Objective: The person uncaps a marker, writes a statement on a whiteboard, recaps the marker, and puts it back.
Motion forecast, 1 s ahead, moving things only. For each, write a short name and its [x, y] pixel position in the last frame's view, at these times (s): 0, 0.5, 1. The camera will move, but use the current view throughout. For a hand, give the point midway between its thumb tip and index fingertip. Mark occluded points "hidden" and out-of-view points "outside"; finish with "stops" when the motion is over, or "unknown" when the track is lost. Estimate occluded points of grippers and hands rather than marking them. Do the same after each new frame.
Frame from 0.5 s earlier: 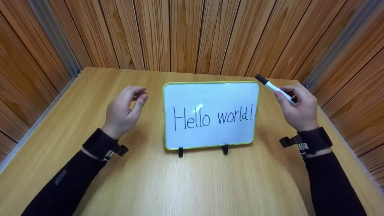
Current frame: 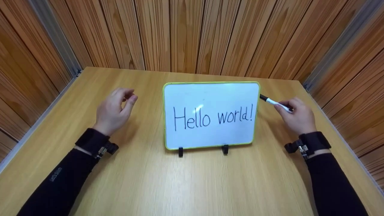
white marker with black cap: [276, 104] [270, 114] hidden
right hand: [279, 105] [271, 114] unknown

